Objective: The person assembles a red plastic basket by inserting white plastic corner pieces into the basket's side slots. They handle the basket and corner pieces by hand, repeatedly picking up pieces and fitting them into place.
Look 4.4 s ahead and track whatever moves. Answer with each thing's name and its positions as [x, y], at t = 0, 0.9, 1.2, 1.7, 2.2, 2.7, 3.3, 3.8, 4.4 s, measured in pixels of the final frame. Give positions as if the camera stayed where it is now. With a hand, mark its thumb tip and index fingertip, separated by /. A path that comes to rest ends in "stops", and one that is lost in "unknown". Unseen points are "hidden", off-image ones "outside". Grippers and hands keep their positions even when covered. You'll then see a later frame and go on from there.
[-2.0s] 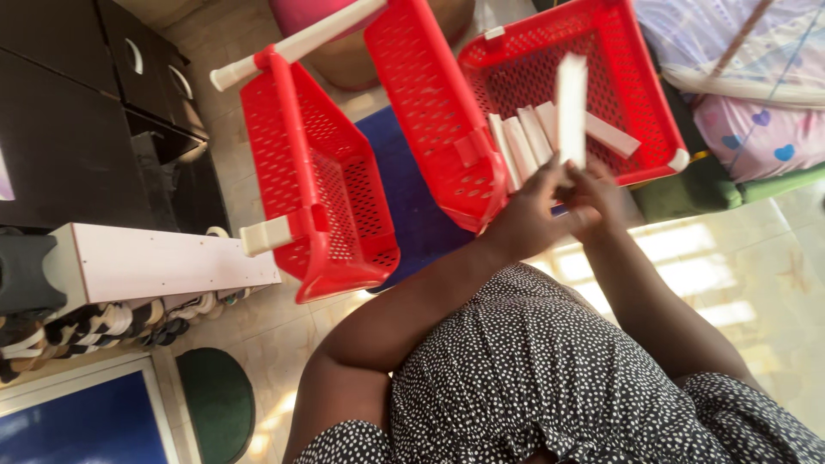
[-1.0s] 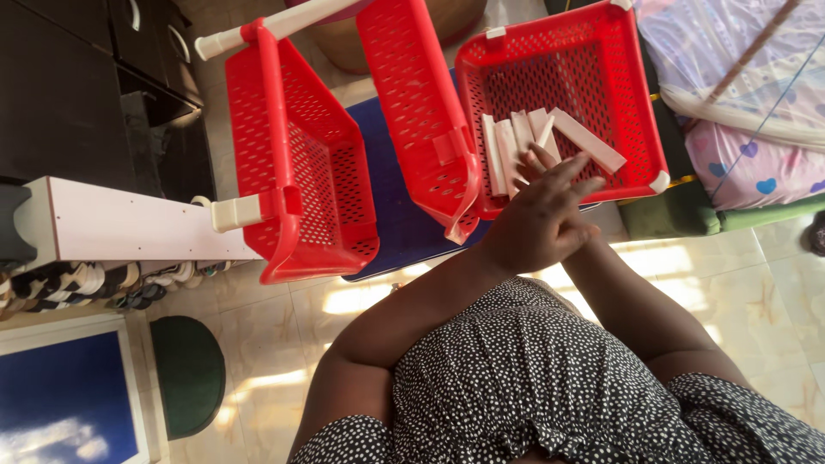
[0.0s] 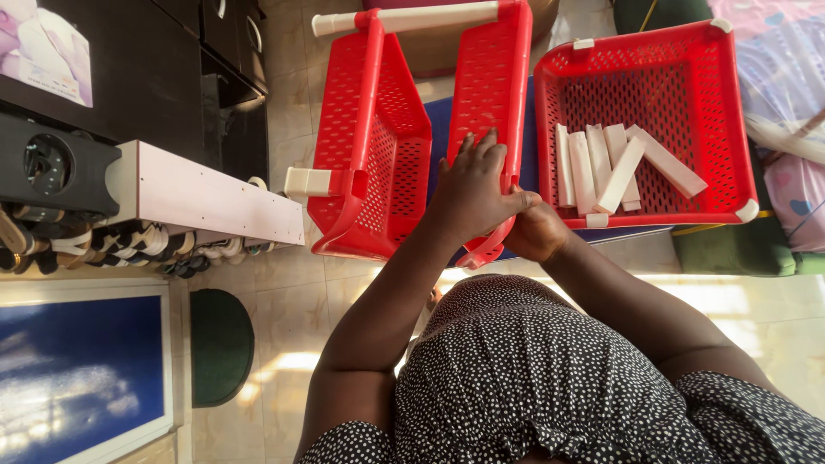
red perforated plastic basket: [487, 122] [472, 131] [475, 132] [449, 161] [439, 190] [418, 210] stops
red perforated plastic basket: [370, 142] [352, 145] [348, 143] [358, 101] [404, 87] [407, 102] [418, 106] [428, 107] [433, 102]
long white plastic post: [438, 17] [428, 23] [420, 27] [463, 35] [516, 83] [518, 116] [525, 145] [537, 146] [543, 146]
short white plastic corner foot: [334, 23] [326, 20] [332, 19] [401, 5] outside [508, 13] [526, 28] [538, 28] [548, 28]
short white plastic corner foot: [308, 182] [283, 175] [283, 172] [265, 86] [316, 34] [324, 39] [338, 39] [350, 37] [358, 31]
left hand: [535, 202]/[498, 146] [506, 183]/[482, 136] [497, 194]/[478, 140] [425, 209]/[432, 179] [400, 212]/[415, 189] [517, 231]/[513, 187] [555, 237]/[510, 192] [565, 236]/[530, 184] [567, 260]/[542, 163]
right hand: [512, 184]/[469, 179] [466, 40]/outside [460, 31]/[480, 29] [498, 67]/[514, 71] [533, 133]/[547, 92] [528, 167]/[541, 131] [542, 175]/[531, 156] [547, 118]/[523, 137] [557, 117]/[537, 128]

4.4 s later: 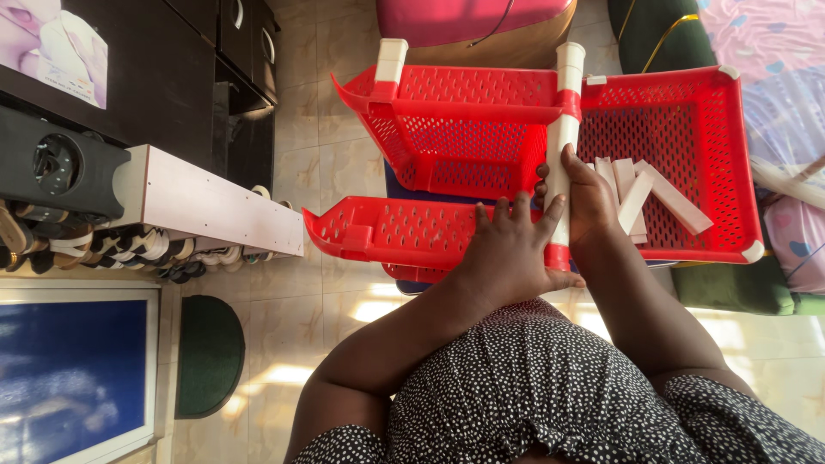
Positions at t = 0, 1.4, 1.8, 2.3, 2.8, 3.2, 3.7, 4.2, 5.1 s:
red perforated plastic basket: [436, 235] [448, 231] [435, 232] [398, 216] [404, 223] [414, 235] [430, 261] [409, 301] [468, 308]
long white plastic post: [561, 178] [574, 167] [574, 161] [540, 162] stops
short white plastic corner foot: [570, 67] [575, 50] stops
short white plastic corner foot: [391, 61] [406, 53] [405, 46] [402, 56] stops
left hand: [580, 289]/[558, 193] [561, 301]/[586, 221] [550, 296]/[545, 261] [485, 253]/[482, 220] [438, 216]/[415, 187] [471, 231]/[452, 197] [479, 240]/[457, 208] [479, 298]/[454, 261] [391, 325]/[325, 312]
right hand: [571, 149]/[551, 158] [577, 168]/[565, 155] [581, 166]/[564, 142] [593, 160]/[584, 133] [636, 151]/[630, 127] [671, 172]/[649, 150] [574, 228]/[553, 222] [516, 311]/[511, 260] [551, 352]/[556, 332]

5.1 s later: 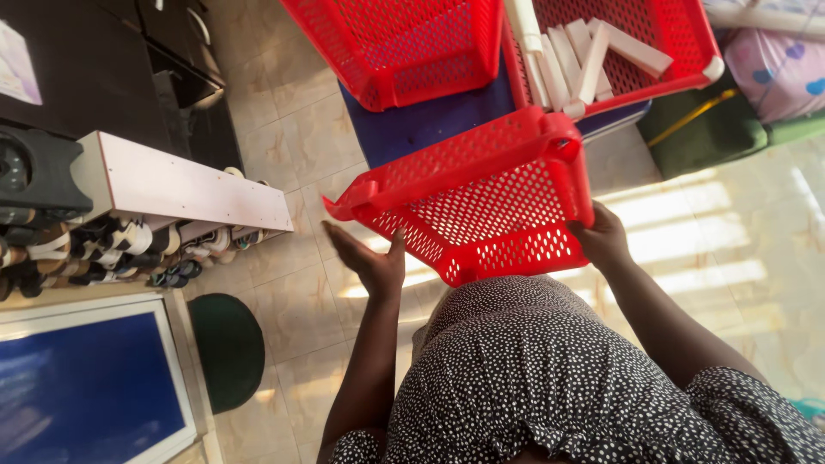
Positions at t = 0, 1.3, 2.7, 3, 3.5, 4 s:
red perforated plastic basket: [477, 204] [721, 93] outside outside stops
red perforated plastic basket: [406, 39] [406, 39] [406, 39] [406, 39] outside outside
long white plastic post: [523, 19] [523, 19] [523, 19] [523, 19] outside outside
left hand: [404, 228]/[334, 224] [564, 178]/[562, 145] [553, 91]/[539, 95] [502, 49]/[502, 50] outside outside
right hand: [569, 224]/[570, 205] [802, 142]/[808, 129] [597, 56]/[611, 11] [594, 16]/[567, 10] outside outside

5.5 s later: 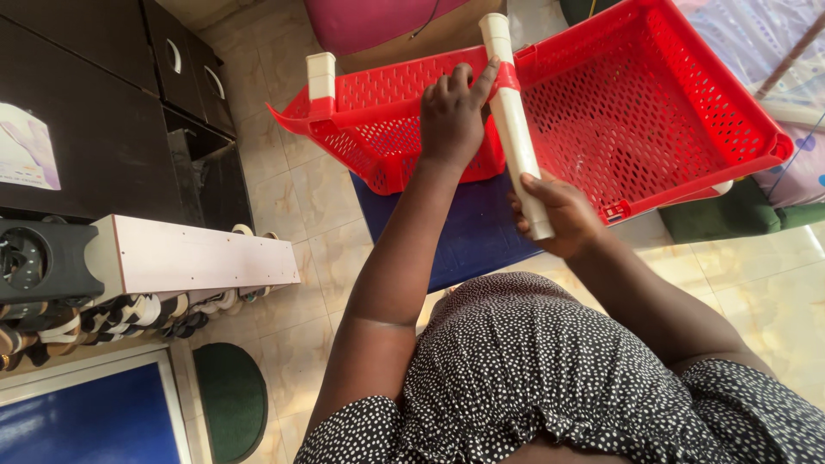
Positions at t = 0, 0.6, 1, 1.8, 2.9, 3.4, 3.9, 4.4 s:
red perforated plastic basket: [396, 120] [397, 119] [394, 117] [398, 124] [390, 146] [404, 145] [411, 146] [436, 133]
long white plastic post: [522, 162] [536, 183] [550, 174] [540, 125] [547, 120] stops
short white plastic corner foot: [496, 37] [494, 33] [494, 33] [496, 41] [488, 144] [481, 217] [465, 232] [472, 231]
short white plastic corner foot: [321, 76] [320, 75] [318, 77] [319, 83] [337, 58] [399, 53] [400, 56] [439, 41]
left hand: [480, 90]/[494, 56] [499, 101]/[492, 52] [505, 106]/[485, 56] [503, 126]/[485, 65] [468, 176]/[443, 172] [458, 208]/[454, 195] [436, 220]/[397, 186] [436, 213]/[417, 177]
right hand: [530, 176]/[515, 175] [540, 202]/[528, 199] [551, 195]/[538, 185] [539, 160]/[554, 148] [503, 169]/[498, 132] [482, 237]/[464, 202] [466, 246]/[452, 218] [472, 251]/[458, 213]

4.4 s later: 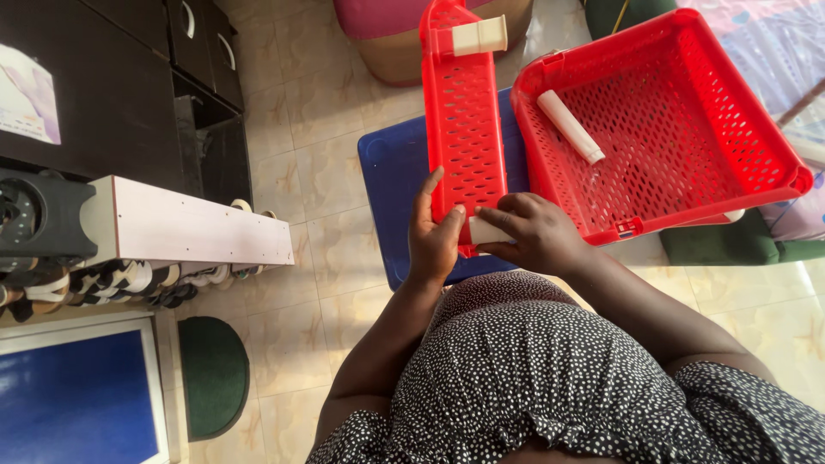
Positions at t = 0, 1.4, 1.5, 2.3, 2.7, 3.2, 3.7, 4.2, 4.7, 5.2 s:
red perforated plastic basket: [464, 129] [513, 122] [514, 123] [514, 119] [518, 113] [520, 112] [520, 114] [524, 115] [515, 115] [510, 118]
short white plastic corner foot: [491, 229] [523, 225] [523, 226] [530, 220] [546, 210] [585, 189] [586, 195] [588, 196] stops
short white plastic corner foot: [480, 36] [555, 30] [555, 31] [552, 29] [548, 16] [550, 19] [550, 21] [555, 24] [542, 27] [545, 26]
left hand: [458, 208]/[443, 170] [488, 192]/[491, 163] [487, 192]/[491, 163] [490, 191]/[491, 161] [505, 184]/[506, 155] [503, 186]/[507, 156] [506, 188]/[510, 157] [507, 190]/[512, 160] [500, 200]/[489, 161] [490, 222]/[466, 165]
right hand: [488, 250]/[479, 211] [506, 235]/[520, 204] [505, 238]/[519, 206] [515, 237]/[522, 201] [540, 227]/[541, 191] [572, 209]/[588, 172] [578, 203]/[605, 191] [567, 182]/[581, 161] [540, 185]/[539, 144] [518, 205]/[541, 147]

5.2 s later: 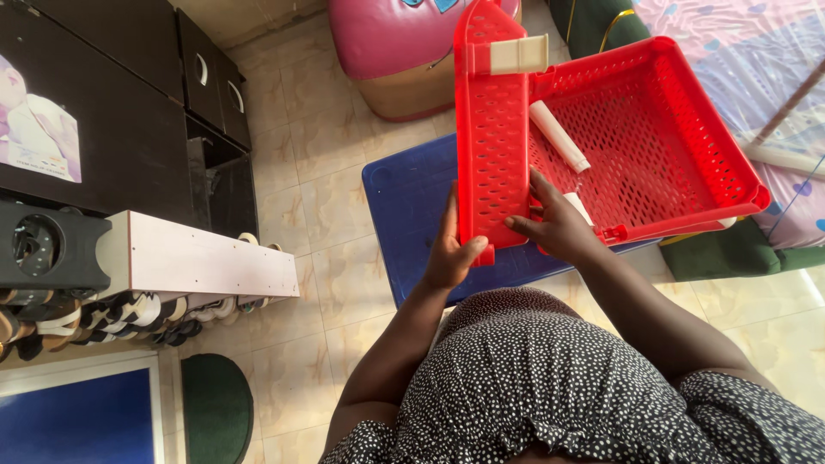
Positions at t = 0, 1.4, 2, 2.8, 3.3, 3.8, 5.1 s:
red perforated plastic basket: [492, 139] [488, 162] stops
short white plastic corner foot: [518, 55] [514, 143] [496, 187] [496, 211] [497, 218] stops
left hand: [480, 237]/[455, 184] [469, 241]/[466, 214] [467, 197]/[419, 171] [461, 182]/[456, 180] [463, 189]/[460, 187] stops
right hand: [506, 220]/[524, 164] [517, 167]/[541, 116] [497, 202]/[501, 174] [498, 224]/[500, 196] [499, 224]/[504, 203] [502, 221]/[505, 204] [509, 222]/[512, 204]

